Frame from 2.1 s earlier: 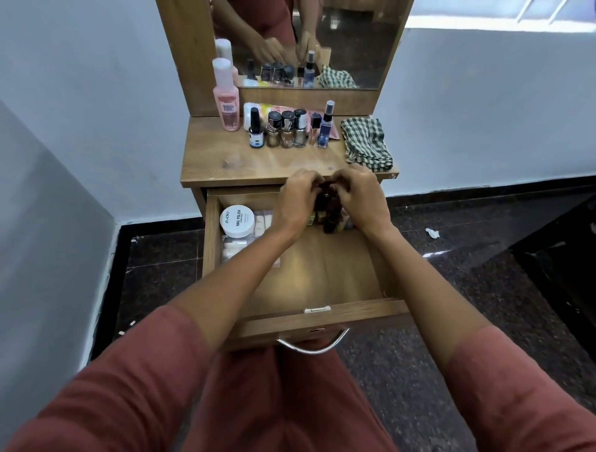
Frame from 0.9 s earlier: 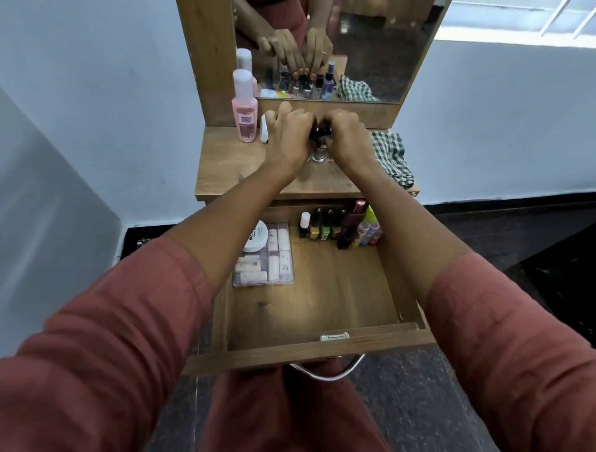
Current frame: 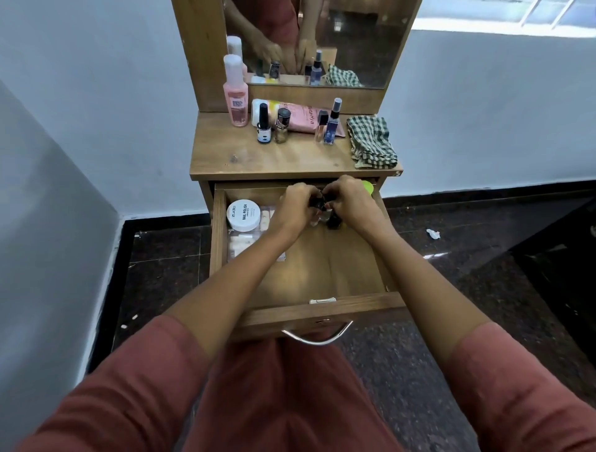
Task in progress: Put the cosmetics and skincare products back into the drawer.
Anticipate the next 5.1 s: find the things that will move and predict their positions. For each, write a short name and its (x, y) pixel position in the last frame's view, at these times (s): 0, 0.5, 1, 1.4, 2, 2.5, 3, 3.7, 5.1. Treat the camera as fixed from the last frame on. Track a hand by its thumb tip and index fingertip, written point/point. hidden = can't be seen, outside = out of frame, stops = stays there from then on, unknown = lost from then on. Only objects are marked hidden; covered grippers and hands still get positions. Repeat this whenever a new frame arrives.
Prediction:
gold glitter nail polish bottle: (281, 127) (281, 127) (281, 127) (281, 127) (287, 141) (301, 189) (303, 217) stops
black nail polish bottle with white label: (264, 126) (264, 126) (264, 126) (264, 126) (274, 144) (288, 190) (292, 217) stops
left hand: (314, 212)/(322, 199) (309, 218)/(320, 205) (302, 197)/(307, 188) (253, 108)/(257, 88) (271, 125)/(277, 116) (287, 177)/(292, 166) (288, 212)/(295, 203) (295, 198)/(297, 187) (327, 125)/(335, 118)
right hand: (333, 204)/(323, 192) (333, 210)/(327, 200) (326, 177)/(319, 174) (295, 121)/(287, 99) (293, 134)/(284, 125) (304, 181)/(298, 168) (305, 215)/(300, 203) (316, 194)/(309, 185) (346, 125)/(339, 121)

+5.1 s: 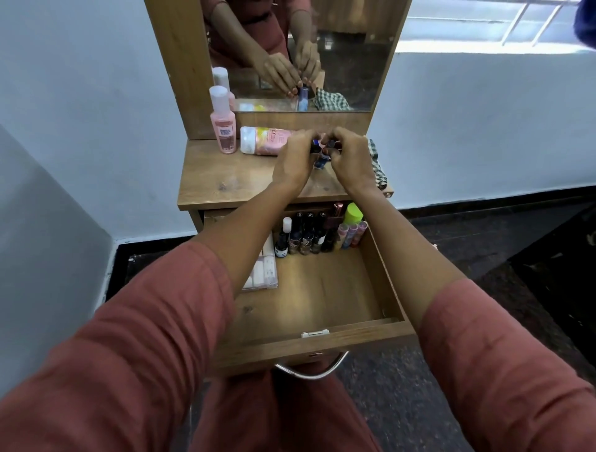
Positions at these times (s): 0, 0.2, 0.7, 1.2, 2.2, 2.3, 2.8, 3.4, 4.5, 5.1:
small clear bottle with black cap: (315, 153) (314, 160) (335, 206) (350, 240) (356, 243) (356, 242) hidden hidden hidden (351, 242)
blue spray bottle: (325, 156) (325, 161) (349, 210) (362, 241) (366, 242) (367, 240) (362, 242) stops
pink bottle with white cap: (223, 123) (223, 123) (223, 123) (223, 123) (223, 123) (223, 123) (223, 123) (223, 123) (218, 179) (266, 262)
pink Vaseline lotion tube: (281, 142) (281, 142) (281, 142) (281, 142) (281, 142) (281, 142) (281, 142) (283, 142) (291, 200) (329, 291)
left hand: (314, 151)/(322, 144) (311, 158)/(322, 150) (338, 202)/(345, 189) (349, 240)/(357, 229) (348, 237)/(355, 230) (347, 236)/(355, 231) (332, 215)/(336, 206) (231, 140)/(205, 121) (233, 193)/(218, 174) (274, 272)/(263, 251)
right hand: (332, 150)/(326, 147) (333, 150)/(325, 144) (360, 191)/(349, 182) (371, 233)/(362, 225) (371, 240)/(366, 228) (372, 240)/(367, 226) (359, 211)/(351, 200) (270, 146)/(273, 121) (270, 219)/(270, 180) (318, 315)/(308, 272)

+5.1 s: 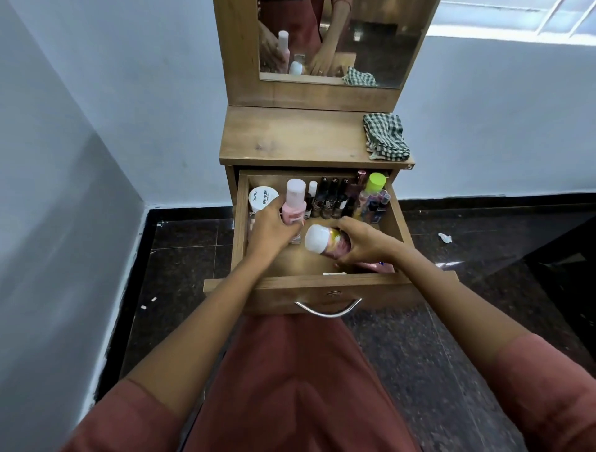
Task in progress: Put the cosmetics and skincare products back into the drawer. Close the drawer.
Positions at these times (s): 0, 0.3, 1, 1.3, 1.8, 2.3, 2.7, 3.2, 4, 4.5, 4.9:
pink bottle with white cap: (294, 211) (305, 210) (317, 211) (327, 204) (356, 225) (361, 234) (366, 239) stops
wooden drawer with metal handle: (324, 242) (324, 242) (324, 242) (324, 242) (324, 242) (324, 242) (324, 242) (324, 242) (321, 237) (318, 205) (317, 179)
left hand: (300, 222)/(292, 203) (311, 223)/(302, 208) (328, 222)/(317, 205) (337, 212)/(328, 210) (338, 230)/(336, 219) (333, 245)/(336, 232) (332, 235)/(333, 221) (334, 267)/(343, 256) (314, 331)/(317, 322) (307, 276)/(311, 273) (301, 233)/(306, 234)
right hand: (336, 266)/(329, 230) (332, 270)/(327, 243) (336, 250)/(331, 220) (327, 232)/(333, 218) (363, 233)/(359, 222) (370, 234)/(364, 230) (387, 222)/(371, 215) (358, 266)/(350, 255) (334, 318)/(328, 312) (337, 280)/(329, 276) (329, 235)/(326, 237)

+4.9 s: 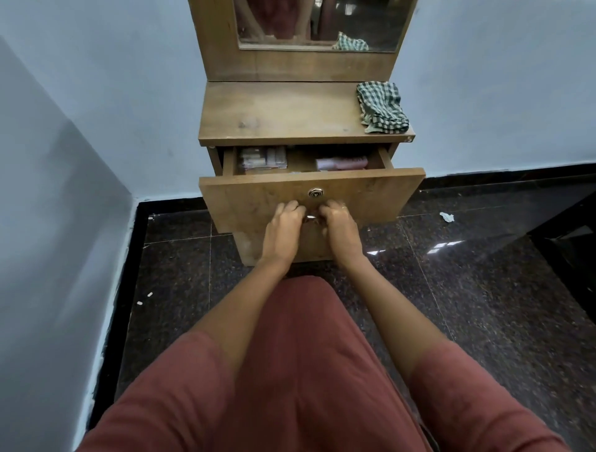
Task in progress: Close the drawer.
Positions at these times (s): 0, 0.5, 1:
left hand: (294, 218)/(300, 218) (291, 182)/(295, 182) (295, 183)/(299, 176)
right hand: (325, 219)/(321, 220) (318, 182)/(316, 185) (314, 185)/(309, 174)

